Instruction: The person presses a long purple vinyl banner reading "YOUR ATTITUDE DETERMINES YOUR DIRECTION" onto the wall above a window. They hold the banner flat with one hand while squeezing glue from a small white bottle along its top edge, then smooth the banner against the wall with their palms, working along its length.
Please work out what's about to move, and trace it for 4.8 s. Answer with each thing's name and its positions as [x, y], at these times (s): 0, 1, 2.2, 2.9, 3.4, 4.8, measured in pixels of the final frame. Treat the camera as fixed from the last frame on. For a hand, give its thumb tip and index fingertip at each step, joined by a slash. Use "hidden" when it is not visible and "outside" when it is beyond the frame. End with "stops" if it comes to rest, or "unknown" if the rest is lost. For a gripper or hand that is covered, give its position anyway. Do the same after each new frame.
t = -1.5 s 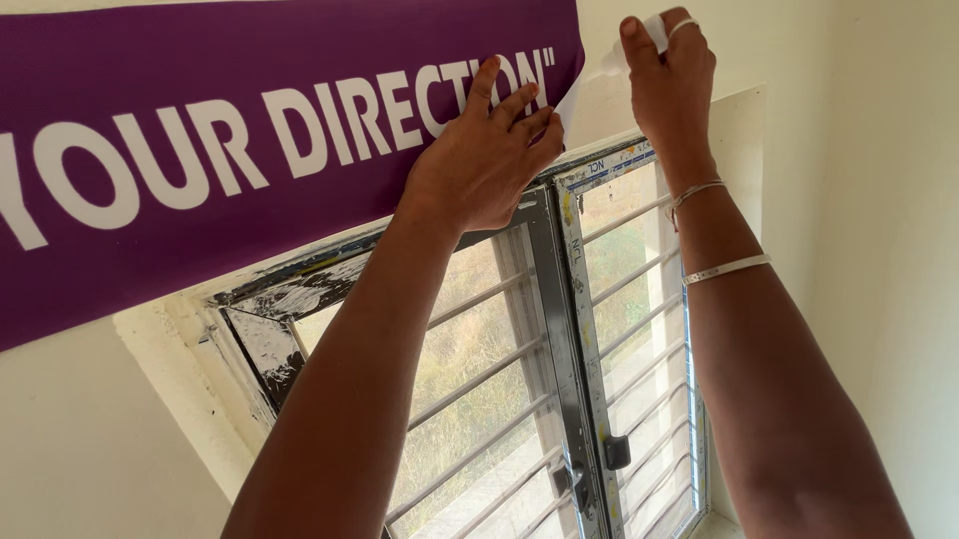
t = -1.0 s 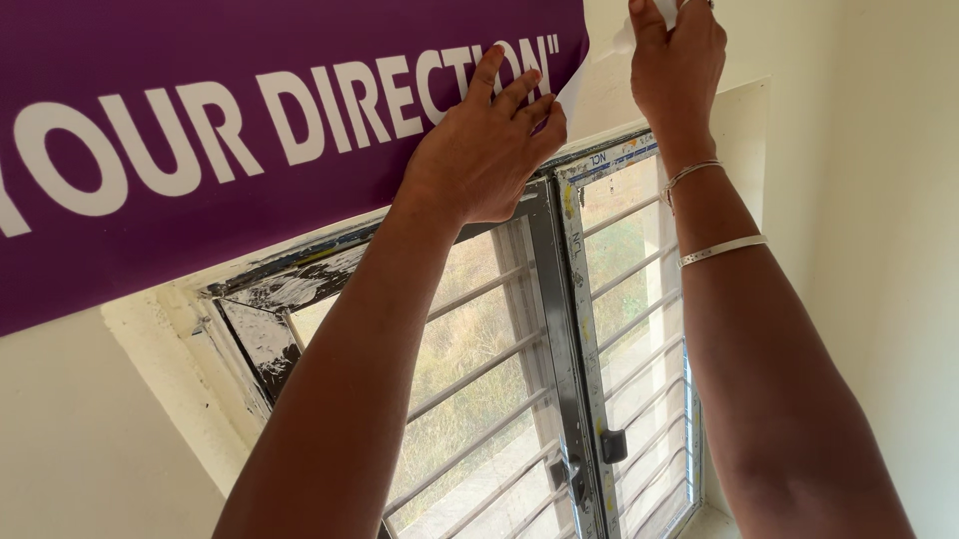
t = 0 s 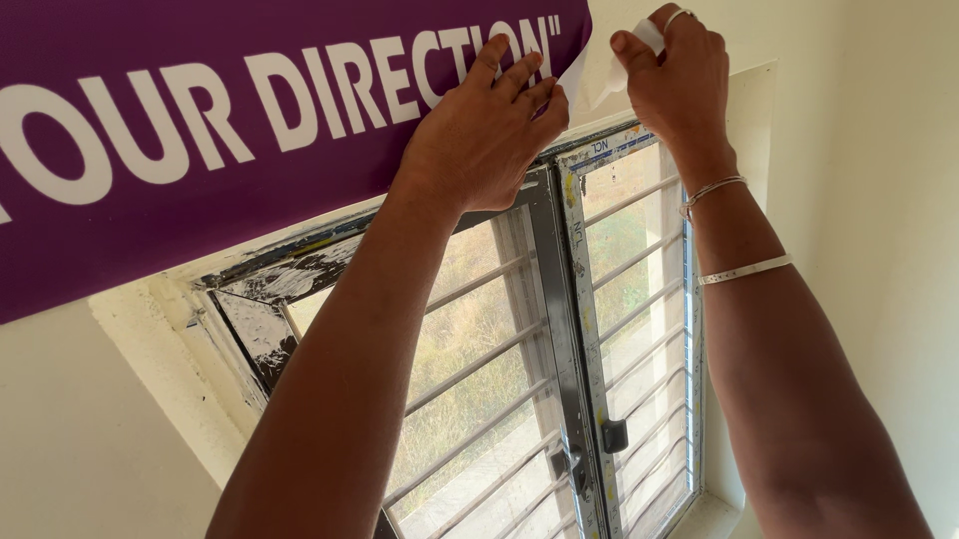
small white glue bottle: [640, 43] [696, 52] [575, 2] [578, 25] [562, 29] hidden
long purple vinyl banner: [270, 120] [277, 124] [249, 132] [220, 146] [198, 157] [198, 138]
left hand: [507, 163]/[556, 88] [529, 155]/[561, 48] [585, 185]/[599, 116] [463, 357]/[467, 305] [46, 383]/outside [117, 326]/[56, 258]
right hand: [618, 30]/[641, 43] [675, 19]/[677, 51] outside/[575, 0] [578, 21]/outside [582, 17]/outside outside

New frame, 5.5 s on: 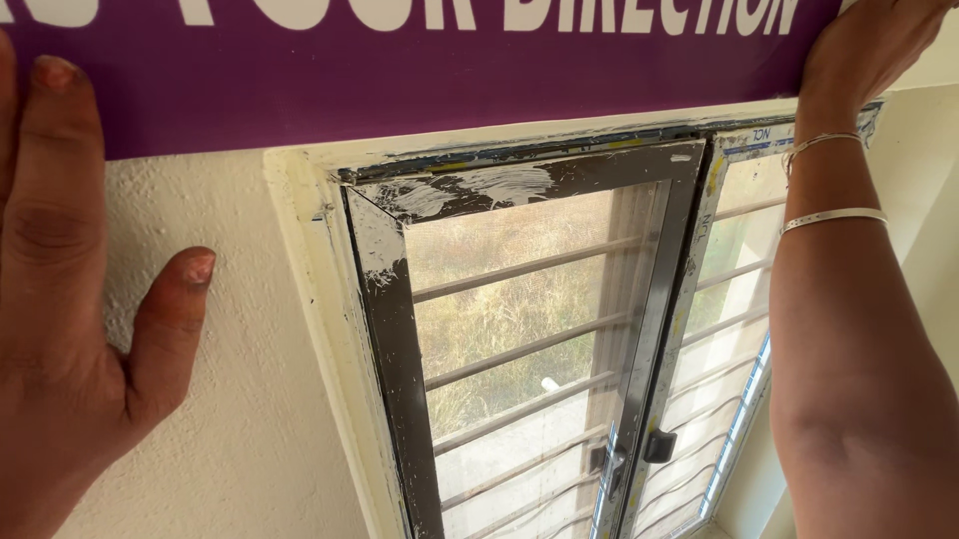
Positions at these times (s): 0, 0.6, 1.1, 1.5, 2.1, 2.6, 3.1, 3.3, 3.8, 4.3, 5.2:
small white glue bottle: hidden outside hidden hidden hidden outside outside outside outside [885, 15] [877, 23]
long purple vinyl banner: [405, 63] [407, 33] [421, 60] [426, 52] [419, 49] [404, 4] [464, 5] [469, 6] [496, 14] [469, 3] outside
left hand: [197, 252]/[81, 99] [198, 262]/[111, 118] [181, 239]/[103, 98] [198, 221]/[127, 90] [210, 244]/[170, 116] [663, 164]/[681, 51] [817, 28]/outside [826, 53]/outside [823, 67]/outside [778, 63]/outside [601, 98]/[726, 9]
right hand: outside outside outside outside outside outside outside outside outside [893, 1]/[879, 9] outside

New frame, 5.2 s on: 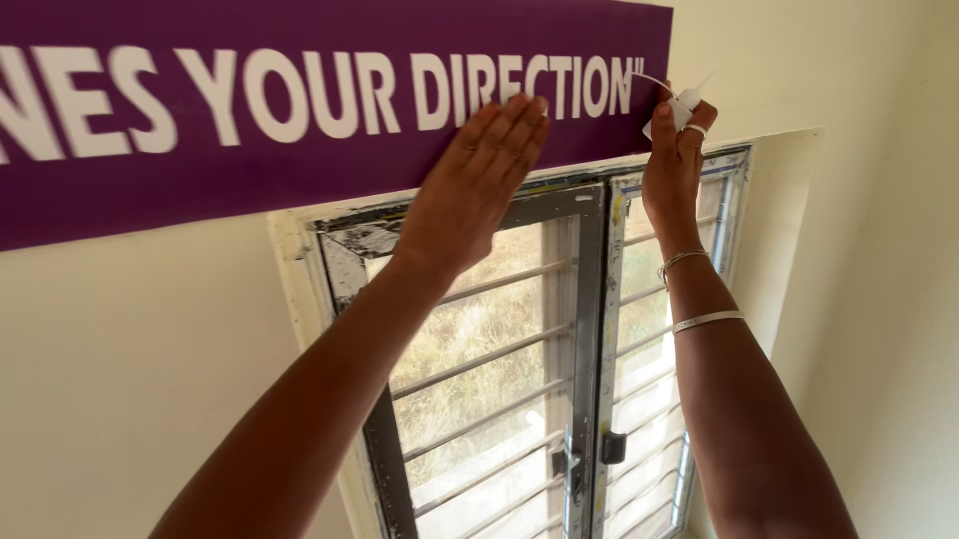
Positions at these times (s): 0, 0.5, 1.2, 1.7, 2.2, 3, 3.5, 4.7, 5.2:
small white glue bottle: [673, 115] [658, 151] [561, 172] [468, 192] [425, 166] [503, 147] [487, 144] [570, 239] [511, 352]
long purple vinyl banner: [322, 108] [262, 114] [246, 116] [278, 129] [287, 139] [358, 136] [361, 139] [367, 145] [321, 161]
left hand: [479, 178]/[545, 122] [473, 186]/[527, 115] [342, 208]/[327, 139] [339, 186]/[322, 133] [341, 176]/[334, 140] [343, 168]/[340, 144] [347, 168]/[345, 145] [345, 173]/[346, 149] [333, 175]/[356, 140]
right hand: [669, 100]/[674, 97] [644, 146]/[696, 137] [644, 145]/[627, 142] [457, 197]/[470, 187] [405, 165]/[421, 162] [490, 138]/[502, 148] [475, 135]/[492, 149] [588, 232]/[570, 234] [530, 343]/[504, 339]

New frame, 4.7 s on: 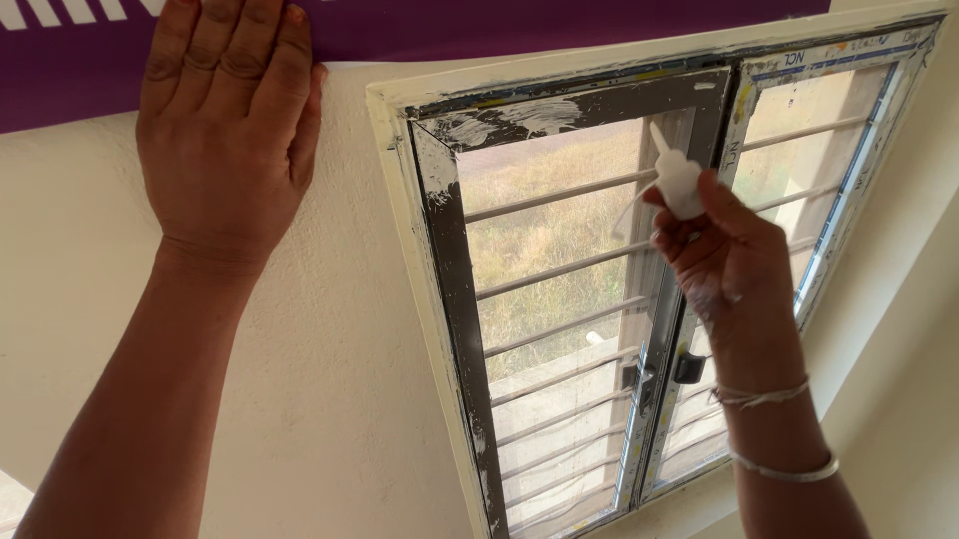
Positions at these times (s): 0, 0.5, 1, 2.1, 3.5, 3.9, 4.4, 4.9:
small white glue bottle: [679, 183] [570, 341] [535, 411] [450, 471] [510, 463] [510, 463] [573, 328] [602, 36]
long purple vinyl banner: [360, 30] [291, 59] [112, 78] [112, 78] [112, 78] [112, 78] [268, 8] outside
left hand: [300, 74]/[299, 31] [287, 79]/[311, 10] [403, 303]/[416, 291] [333, 443]/[350, 416] [442, 449]/[446, 433] [440, 422]/[448, 400] [398, 130]/[375, 72] [413, 54]/[411, 38]
right hand: [714, 174]/[678, 175] [599, 332]/[562, 323] [563, 402]/[521, 391] [473, 461]/[446, 449] [513, 470]/[515, 436] [528, 453]/[503, 450] [581, 312]/[565, 330] [583, 19]/[591, 54]

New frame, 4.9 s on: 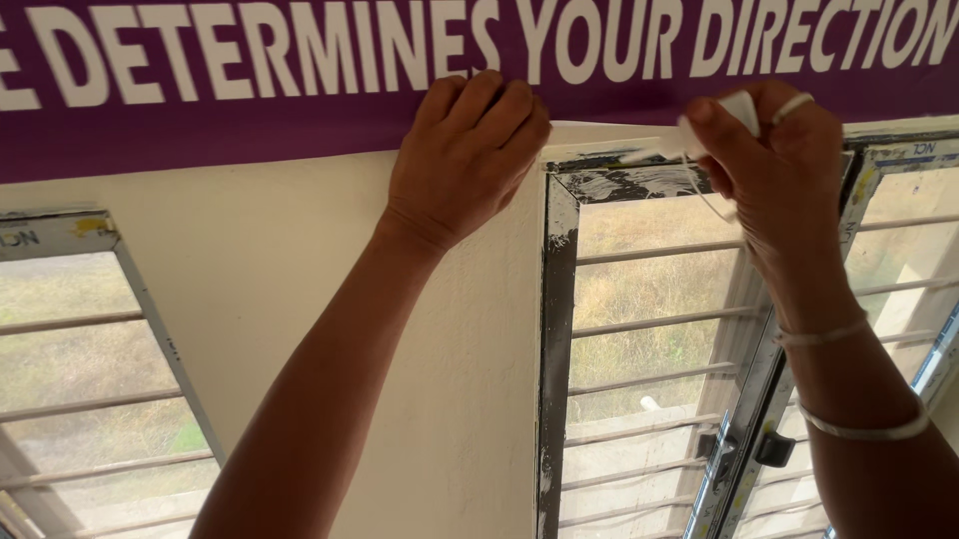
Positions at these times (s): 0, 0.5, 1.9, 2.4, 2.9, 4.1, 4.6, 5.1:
small white glue bottle: [719, 124] [686, 104] [827, 20] hidden hidden hidden hidden hidden
long purple vinyl banner: [465, 63] [488, 80] [524, 74] [573, 86] [540, 85] [217, 70] [194, 64] [109, 64]
left hand: [529, 125]/[531, 112] [531, 125]/[536, 115] [679, 67]/outside [688, 88]/outside [699, 110]/outside [461, 114]/[427, 21] [135, 112]/[40, 28] outside
right hand: [702, 107]/[704, 140] [664, 93]/[675, 105] [820, 11]/outside unknown

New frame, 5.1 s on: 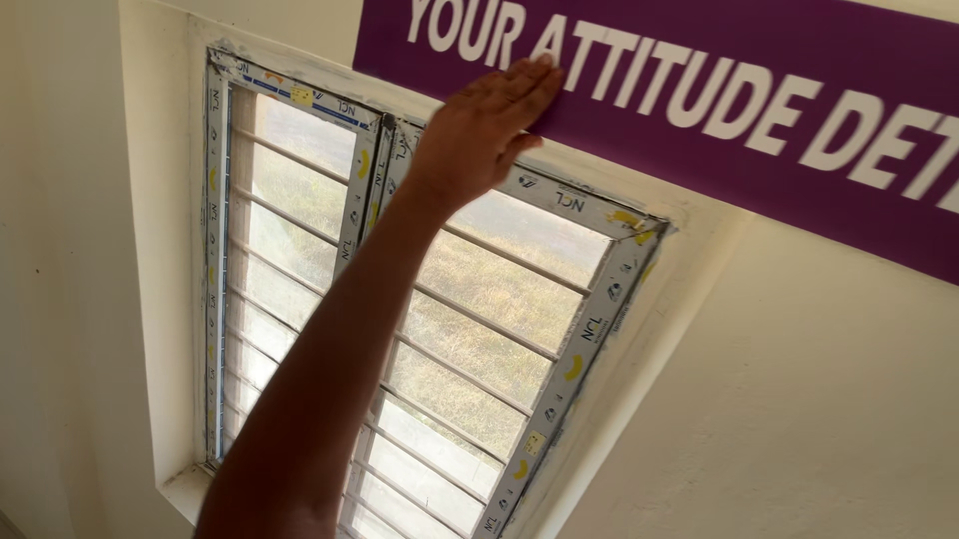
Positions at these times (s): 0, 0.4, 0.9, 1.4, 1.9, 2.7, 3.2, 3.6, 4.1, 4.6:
small white glue bottle: hidden [606, 166] [450, 109] [561, 124] [795, 167] [528, 81] [675, 106] [876, 189] [487, 90] [484, 82]
long purple vinyl banner: [674, 93] [594, 74] [503, 53] [543, 58] [635, 60] [598, 50] [612, 49] [610, 47] [563, 42] [553, 42]
left hand: [549, 135]/[564, 73] [460, 102]/[491, 80] [434, 97]/[477, 71] [440, 99]/[481, 70] [452, 80]/[473, 55] [460, 69]/[472, 42] [459, 68]/[472, 46] [436, 65]/[458, 39] [429, 24]/[462, 9] [428, 20]/[465, 18]

